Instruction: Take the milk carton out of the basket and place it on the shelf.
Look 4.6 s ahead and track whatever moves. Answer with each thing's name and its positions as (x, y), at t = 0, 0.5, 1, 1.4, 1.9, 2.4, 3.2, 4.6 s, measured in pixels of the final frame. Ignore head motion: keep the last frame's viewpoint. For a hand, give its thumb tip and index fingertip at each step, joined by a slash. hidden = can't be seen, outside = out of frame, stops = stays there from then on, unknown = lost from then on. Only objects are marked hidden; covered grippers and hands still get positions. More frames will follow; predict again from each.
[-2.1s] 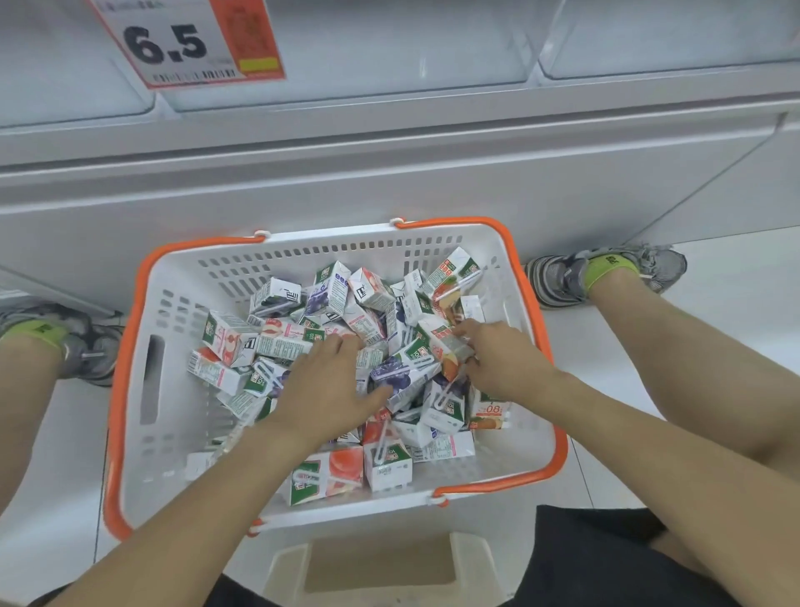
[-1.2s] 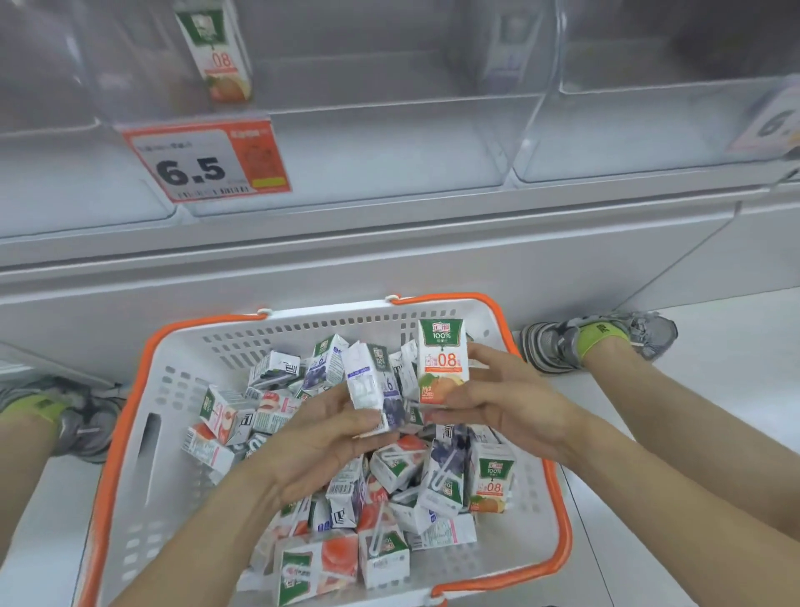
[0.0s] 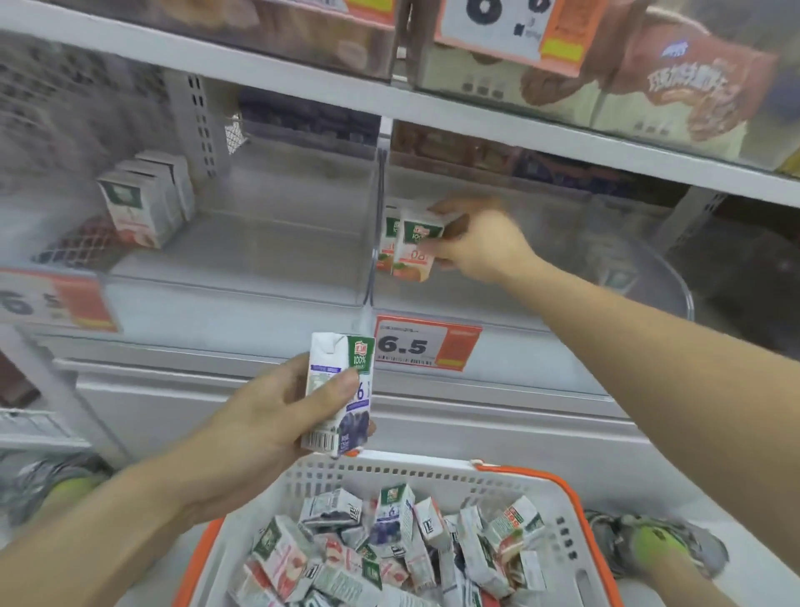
orange juice carton: (416, 245) (401, 256) stops
purple grape juice carton: (339, 393) (360, 354) (624, 402) (739, 291) (620, 301) (639, 311) stops
left hand: (363, 379)/(373, 371) (350, 343)/(388, 353) (628, 455)/(564, 383) (494, 367)/(495, 329) (488, 346)/(493, 329) (474, 566)/(487, 548) outside outside
right hand: (419, 249)/(430, 216) (428, 246)/(438, 217) (641, 440)/(644, 372) (717, 300)/(769, 278) (633, 307)/(642, 272) (555, 555)/(558, 541) outside outside/(507, 578)

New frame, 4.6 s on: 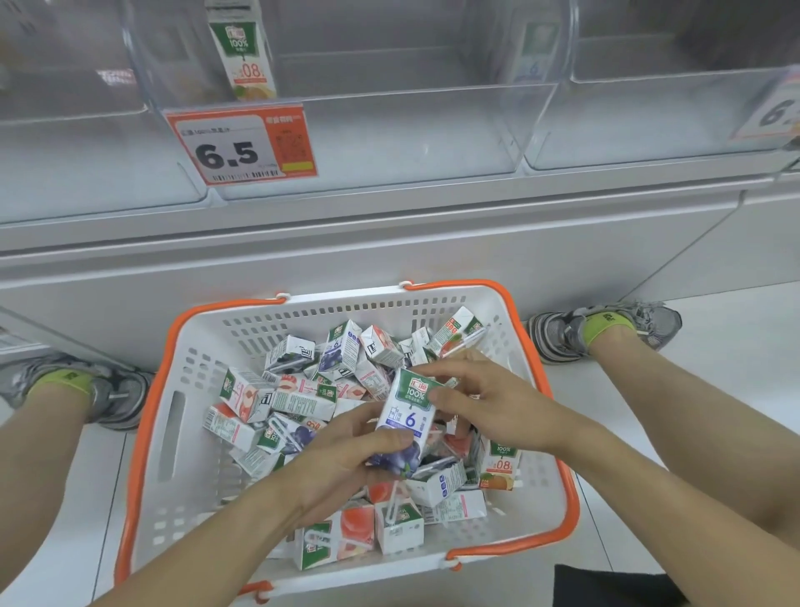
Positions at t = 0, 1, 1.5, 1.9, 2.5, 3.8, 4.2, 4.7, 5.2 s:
purple grape juice carton: (405, 422) outside (573, 57) (564, 80) stops
purple grape juice carton: (438, 403) outside (570, 22) (561, 44) (546, 59) (546, 59) (546, 59) hidden hidden
orange juice carton: (456, 334) (456, 334) (456, 334) (456, 334) (456, 334) (466, 358) (407, 327) (275, 12) (235, 60)
pink peach juice carton: hidden hidden hidden hidden hidden (381, 364) (296, 357) (190, 194) (189, 187)
left hand: (418, 445)/(417, 419) (443, 140)/(423, 92) (445, 131)/(421, 98) (447, 129)/(422, 98) (418, 181)/(423, 135) (379, 354)/(352, 322) (253, 341)/(293, 343) (63, 160)/(119, 173) (70, 168)/(116, 165)
right hand: (425, 391)/(410, 363) (761, 12)/outside (571, 90)/(545, 7) (555, 94)/(554, 28) (522, 235)/(524, 215) (483, 372)/(470, 341) (421, 341)/(429, 300) outside (221, 28)/(221, 23)

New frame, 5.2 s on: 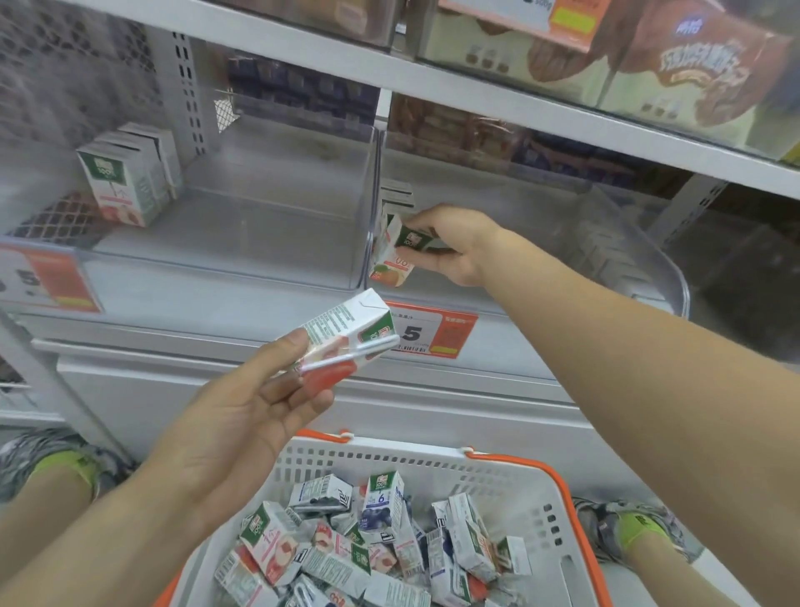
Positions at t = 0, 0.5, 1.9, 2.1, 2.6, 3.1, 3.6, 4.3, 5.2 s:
pink peach juice carton: (340, 340) (335, 326) (94, 197) stops
pink peach juice carton: hidden hidden hidden hidden outside outside (325, 601) (339, 576) (357, 578)
pink peach juice carton: hidden hidden hidden hidden outside outside outside (388, 604) outside
left hand: (305, 340)/(333, 339) (301, 336)/(306, 314) (108, 307)/(47, 235) (99, 329)/(57, 258) outside/(329, 583) outside outside/(337, 541) (350, 567)/(363, 567) (377, 595)/(396, 577)
right hand: (403, 227)/(403, 224) (415, 210)/(428, 238) (102, 178)/(101, 122) (180, 235)/(167, 209) outside outside outside/(387, 589) outside/(414, 560) outside/(394, 547)

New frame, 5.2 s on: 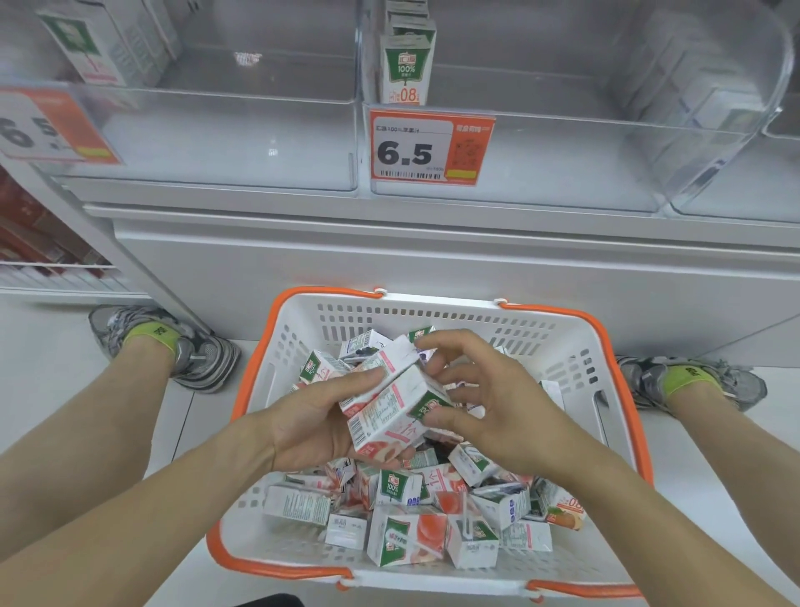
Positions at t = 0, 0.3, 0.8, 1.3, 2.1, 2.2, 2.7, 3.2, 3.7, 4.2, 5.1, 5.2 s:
pink peach juice carton: (378, 373) (368, 347) (359, 309) outside (27, 27) (25, 23) outside hidden hidden hidden hidden hidden
pink peach juice carton: (398, 414) (384, 394) (374, 357) (119, 56) (46, 64) (44, 61) (49, 72) stops
pink peach juice carton: (471, 538) (471, 538) (471, 538) (471, 538) (471, 538) (471, 538) (471, 538) (471, 538) (475, 523) (490, 489) (501, 408) (503, 406)
purple grape juice carton: hidden hidden hidden hidden hidden hidden hidden hidden (389, 440) (391, 398) (417, 386) (412, 384)
left hand: (395, 384)/(420, 385) (388, 366)/(413, 362) (354, 329)/(393, 330) (22, 53)/(52, 76) (35, 111)/outside (37, 112)/outside (120, 147)/(95, 128) (396, 445)/(405, 411) (366, 469)/(396, 445) (394, 395)/(379, 379) (448, 451)/(441, 423) (446, 439)/(445, 409)
right hand: (422, 413)/(413, 355) (409, 395)/(411, 337) (397, 381)/(382, 301) (154, 104)/outside (49, 88)/(76, 23) (53, 92)/(70, 26) (144, 46)/(123, 19) (471, 424)/(471, 413) (455, 557)/(452, 504) (485, 493)/(480, 461) (518, 398)/(522, 398) (519, 387)/(518, 388)

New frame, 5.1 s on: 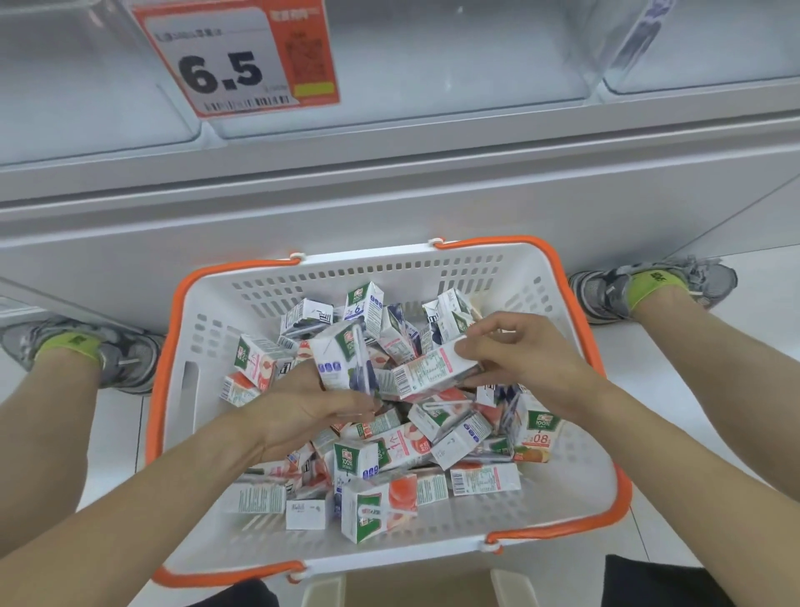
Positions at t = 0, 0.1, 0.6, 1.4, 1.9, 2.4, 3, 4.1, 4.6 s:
pink peach juice carton: (435, 369) (432, 369) (431, 313) (288, 124) outside outside outside stops
purple grape juice carton: (342, 360) (338, 358) (333, 304) (129, 144) outside outside outside outside (698, 4)
left hand: (379, 428)/(380, 393) (380, 414)/(383, 377) (417, 344)/(390, 313) (213, 174)/(249, 158) outside outside outside (465, 40)/outside (455, 37)/outside
right hand: (457, 352)/(463, 350) (454, 342)/(454, 342) (462, 307)/(462, 279) (343, 95)/(353, 54) outside outside outside outside outside

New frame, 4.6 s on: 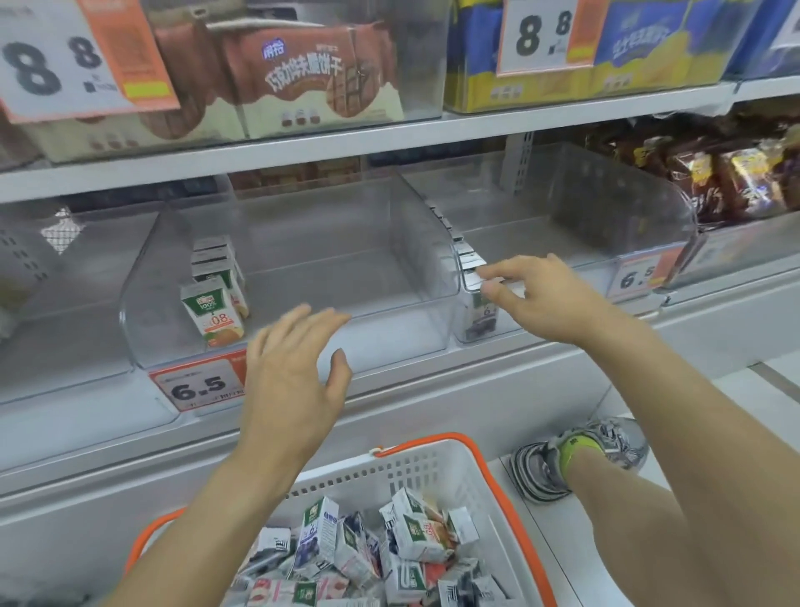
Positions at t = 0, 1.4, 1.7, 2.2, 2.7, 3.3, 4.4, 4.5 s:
orange juice carton: (422, 526) (400, 523) (405, 516) (420, 482) (303, 385) (217, 323) (202, 322) (202, 322)
purple grape juice carton: (318, 533) (331, 520) (318, 527) (349, 492) (198, 410) (131, 456) (184, 416) (188, 414)
left hand: (338, 353)/(344, 319) (339, 543)/(320, 545) (339, 554)/(344, 528) (397, 526)/(393, 496) (267, 437)/(263, 390) (136, 454)/(158, 416) (221, 437)/(172, 399) (228, 433)/(185, 396)
right hand: (483, 283)/(475, 273) (409, 553)/(396, 506) (398, 507)/(414, 481) (414, 438)/(431, 475) (335, 379)/(351, 336) (215, 330)/(220, 274) (150, 395)/(199, 360) (165, 441)/(201, 378)

